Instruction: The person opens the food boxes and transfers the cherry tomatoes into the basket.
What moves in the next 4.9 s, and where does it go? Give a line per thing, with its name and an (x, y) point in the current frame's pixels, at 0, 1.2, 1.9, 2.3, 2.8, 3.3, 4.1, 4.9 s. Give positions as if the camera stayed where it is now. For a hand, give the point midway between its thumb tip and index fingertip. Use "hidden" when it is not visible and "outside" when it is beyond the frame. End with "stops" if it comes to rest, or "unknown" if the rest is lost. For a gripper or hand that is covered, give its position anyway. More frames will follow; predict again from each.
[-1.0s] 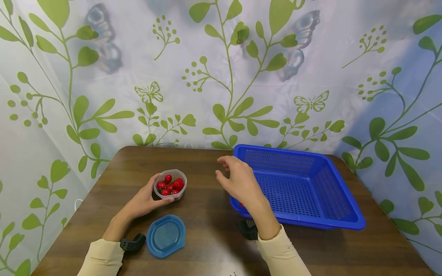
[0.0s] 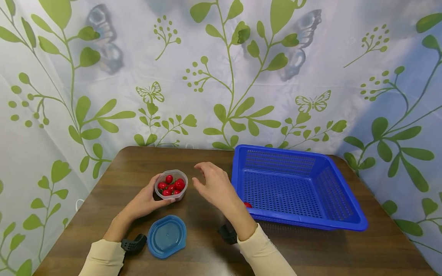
red cherry tomato: (180, 184) (180, 184) (179, 184) (179, 183) (179, 184) (179, 184) (178, 180) (180, 174)
right hand: (196, 174) (184, 180) (180, 183) (179, 184) (178, 185) (177, 185) (177, 179) (180, 175)

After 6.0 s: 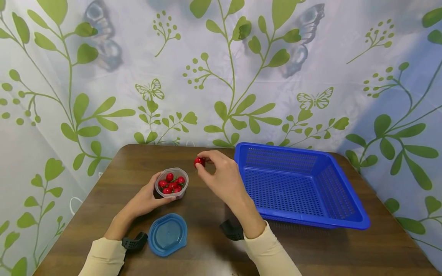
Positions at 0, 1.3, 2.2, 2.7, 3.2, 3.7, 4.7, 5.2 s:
red cherry tomato: (199, 162) (234, 153) (253, 153) (266, 154) (278, 156) (285, 156) (276, 187) (276, 187)
right hand: (200, 162) (236, 153) (257, 152) (270, 153) (282, 154) (289, 155) (290, 155) (281, 153)

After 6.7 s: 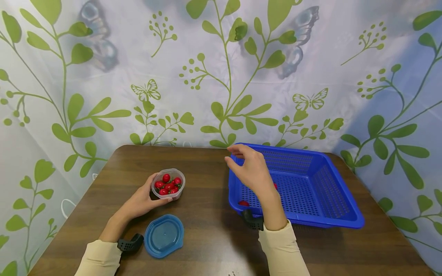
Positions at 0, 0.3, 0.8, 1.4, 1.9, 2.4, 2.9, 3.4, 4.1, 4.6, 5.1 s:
right hand: (230, 155) (222, 157) (208, 160) (197, 165) (187, 170) (177, 177) (172, 182) (170, 184) (171, 189) stops

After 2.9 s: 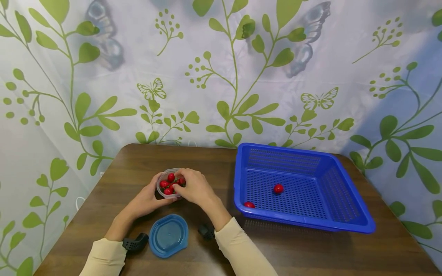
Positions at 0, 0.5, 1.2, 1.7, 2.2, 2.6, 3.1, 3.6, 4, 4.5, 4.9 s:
red cherry tomato: (174, 185) (174, 185) (173, 185) (173, 185) (173, 185) (173, 184) (176, 180) (183, 176) (188, 172) (203, 167) (214, 164)
right hand: (177, 181) (175, 183) (176, 189) (175, 189) (175, 190) (176, 189) (176, 181) (183, 177) (188, 174) (204, 169) (216, 166)

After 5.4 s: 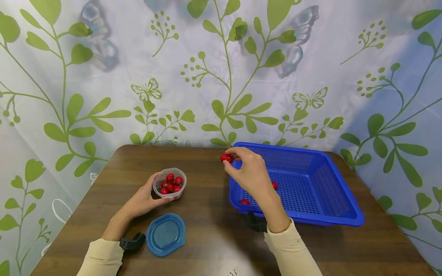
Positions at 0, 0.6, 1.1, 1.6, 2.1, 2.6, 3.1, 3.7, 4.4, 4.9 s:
red cherry tomato: (226, 158) (241, 155) (253, 154) (261, 154) (270, 155) (276, 156) (276, 157) (285, 193) stops
right hand: (228, 159) (243, 156) (255, 156) (264, 155) (274, 155) (279, 157) (280, 157) (280, 157) (274, 156) (259, 154)

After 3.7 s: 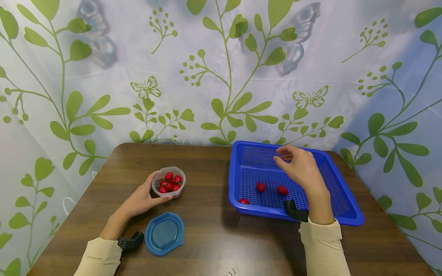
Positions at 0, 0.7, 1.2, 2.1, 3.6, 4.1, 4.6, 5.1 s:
right hand: (280, 157) (273, 155) (258, 153) (229, 155) (184, 171) (174, 180) (171, 182) (170, 183)

